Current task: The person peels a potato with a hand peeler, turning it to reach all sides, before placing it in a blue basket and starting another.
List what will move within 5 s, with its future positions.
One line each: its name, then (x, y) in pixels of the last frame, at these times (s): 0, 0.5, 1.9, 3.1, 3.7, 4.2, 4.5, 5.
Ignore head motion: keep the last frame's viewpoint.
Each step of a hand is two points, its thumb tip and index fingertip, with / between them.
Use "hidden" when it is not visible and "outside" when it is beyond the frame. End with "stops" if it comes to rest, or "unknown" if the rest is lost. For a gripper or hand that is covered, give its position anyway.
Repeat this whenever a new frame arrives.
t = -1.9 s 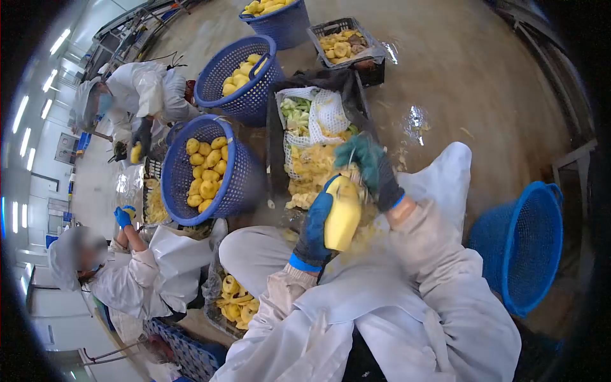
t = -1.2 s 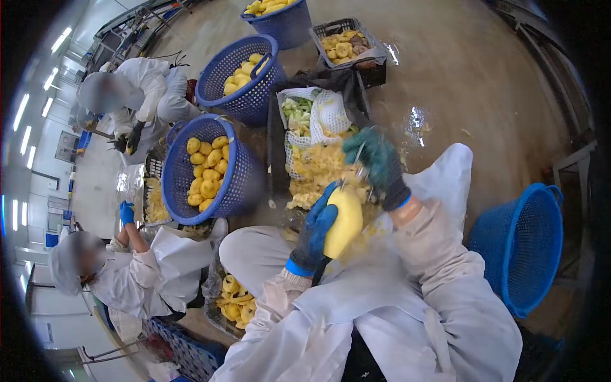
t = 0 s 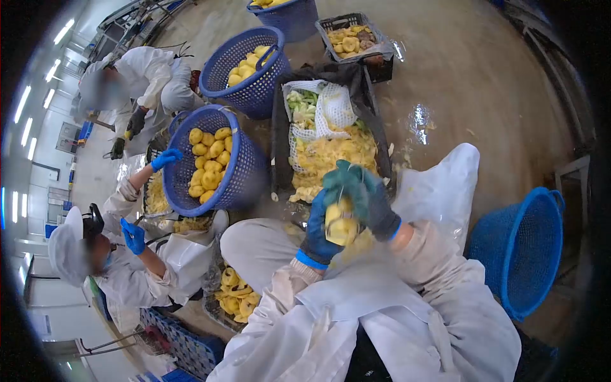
metal hand peeler: (343, 207) (366, 166) (373, 166) (370, 168) (378, 159) (385, 172) (381, 165) (381, 162)
left hand: (325, 199)/(342, 188) (329, 200)/(347, 192) (357, 228)/(355, 200) (358, 228)/(338, 188) (356, 230)/(336, 189) (334, 208)/(344, 190) (325, 195)/(346, 188) (333, 200)/(352, 193)
right hand: (350, 173)/(339, 175) (365, 148)/(357, 147) (388, 147)/(377, 147) (385, 142)/(372, 140) (379, 137)/(370, 133) (386, 153)/(373, 152) (390, 142)/(377, 142) (384, 145)/(373, 143)

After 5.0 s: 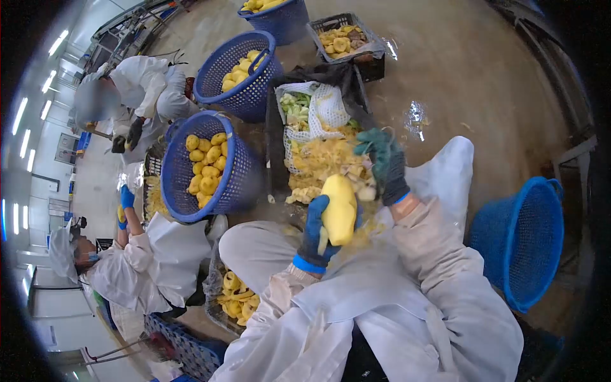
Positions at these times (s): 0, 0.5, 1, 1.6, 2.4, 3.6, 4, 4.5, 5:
large long yellow potato: (339, 209) (341, 211) (338, 209) (331, 210) (324, 209) (328, 198) (329, 204) (331, 202) (334, 201)
metal hand peeler: (372, 158) (366, 157) (355, 165) (364, 158) (344, 175) (351, 173) (335, 201) (339, 193) (341, 189)
left hand: (325, 198)/(344, 190) (334, 208)/(346, 192) (344, 218)/(326, 186) (329, 211)/(323, 183) (304, 193)/(328, 181) (313, 193)/(330, 182) (339, 201)/(330, 185) (345, 203)/(341, 184) (353, 206)/(335, 184)
right hand: (374, 140)/(363, 139) (377, 133)/(364, 136) (371, 135)/(358, 142) (380, 125)/(365, 127) (364, 143)/(346, 145) (355, 173)/(345, 162) (349, 166)/(336, 160) (343, 169)/(336, 165) (345, 167)/(333, 167)

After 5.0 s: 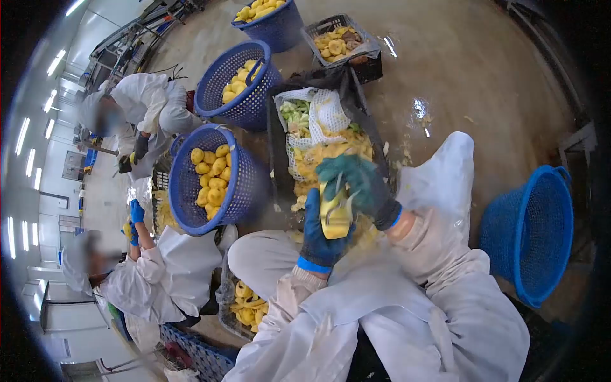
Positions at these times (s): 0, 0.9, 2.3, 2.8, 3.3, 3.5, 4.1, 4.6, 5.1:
large long yellow potato: (335, 207) (325, 184) (320, 183) (294, 173) (250, 101) (227, 79) stops
metal hand peeler: (338, 196) (338, 181) (332, 186) (362, 159) (363, 148) (356, 158) (351, 165) (342, 157) (354, 172)
left hand: (353, 211)/(334, 190) (301, 177)/(315, 169) (299, 178)/(310, 168) (287, 166)/(259, 167) (223, 93)/(227, 88) (233, 118)/(233, 113) (236, 207)/(235, 207) (234, 211)/(233, 207) (227, 201)/(223, 191)
right hand: (340, 174)/(329, 175) (355, 150)/(339, 142) (342, 157)/(340, 146) (363, 138)/(354, 136) (360, 119)/(347, 121) (350, 129)/(339, 137) (343, 138)/(340, 151) (338, 132)/(336, 148) (348, 148)/(342, 162)

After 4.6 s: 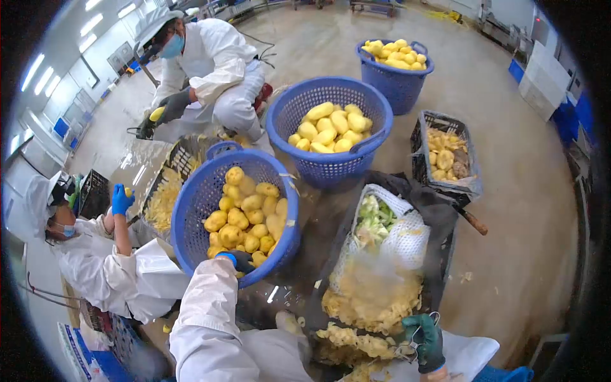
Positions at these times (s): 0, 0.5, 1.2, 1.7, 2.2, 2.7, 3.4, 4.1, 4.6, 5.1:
small oval yellow potato: hidden (244, 257) outside outside outside outside outside outside outside outside
metal hand peeler: (412, 342) (414, 365) outside outside (429, 366) (408, 380) (418, 381) (431, 361) (429, 377) (429, 368)
left hand: (244, 271)/(245, 262) (246, 270)/(247, 253) outside/(365, 371) outside outside outside outside outside outside outside
right hand: (426, 317)/(410, 323) (427, 347)/(411, 350) outside (404, 375)/(405, 365) (451, 358)/(444, 349) (427, 374)/(420, 363) (444, 366)/(434, 360) (462, 343)/(450, 339) (453, 365)/(443, 361) (452, 356)/(446, 348)

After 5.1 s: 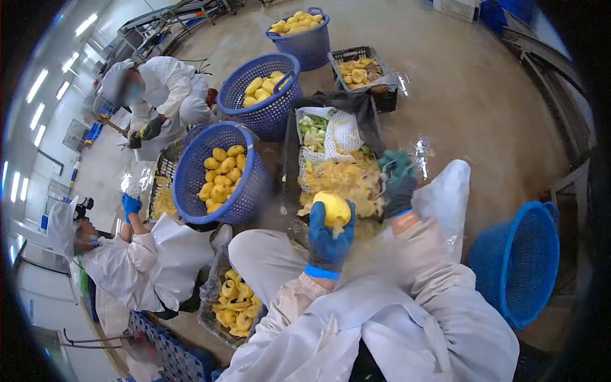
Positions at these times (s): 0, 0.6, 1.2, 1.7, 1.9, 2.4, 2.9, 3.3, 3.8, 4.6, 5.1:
small oval yellow potato: (331, 209) (337, 206) (338, 206) (337, 205) (338, 205) (332, 206) (344, 219) (343, 216) (342, 217) (341, 211) (342, 209)
metal hand peeler: (384, 181) (349, 198) (380, 176) (380, 172) (370, 172) (384, 175) (378, 163) (364, 182) (377, 182) (374, 184) (370, 183)
left hand: (320, 205)/(325, 196) (353, 217)/(340, 200) (326, 199)/(334, 192) (323, 198)/(334, 191) (328, 198)/(334, 190) (320, 201)/(327, 193) (331, 209)/(349, 200) (336, 209)/(344, 197) (324, 205)/(342, 200) (328, 201)/(343, 196) (345, 206)/(349, 199)
right hand: (391, 158)/(384, 157) (369, 165)/(354, 172) (388, 156)/(383, 154) (389, 156)/(383, 152) (380, 158)/(372, 158) (396, 149)/(388, 149) (383, 140)/(374, 140) (370, 160)/(363, 158) (382, 157)/(368, 162) (391, 160)/(374, 165) (396, 157)/(375, 162)

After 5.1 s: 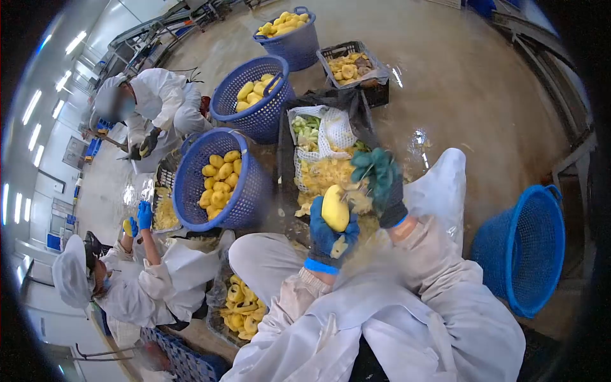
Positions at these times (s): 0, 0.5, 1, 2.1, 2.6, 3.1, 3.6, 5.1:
small oval yellow potato: (335, 208) (340, 215) (338, 221) (340, 220) (348, 225) (337, 215) (342, 216) (346, 221)
metal hand peeler: (361, 180) (376, 166) (374, 169) (361, 202) (361, 189) (371, 184) (377, 183) (351, 199)
left hand: (338, 205)/(341, 198) (340, 210)/(335, 193) (334, 212)/(329, 189) (324, 213)/(346, 202) (348, 222)/(348, 202) (318, 208)/(340, 198) (323, 207)/(343, 200) (348, 225)/(337, 206)
right hand: (385, 152)/(364, 159) (381, 147)/(369, 148) (373, 147)/(365, 147) (376, 173)/(362, 178) (380, 159)/(366, 163) (376, 164)/(367, 163) (389, 162)/(377, 162) (362, 169)/(352, 176)

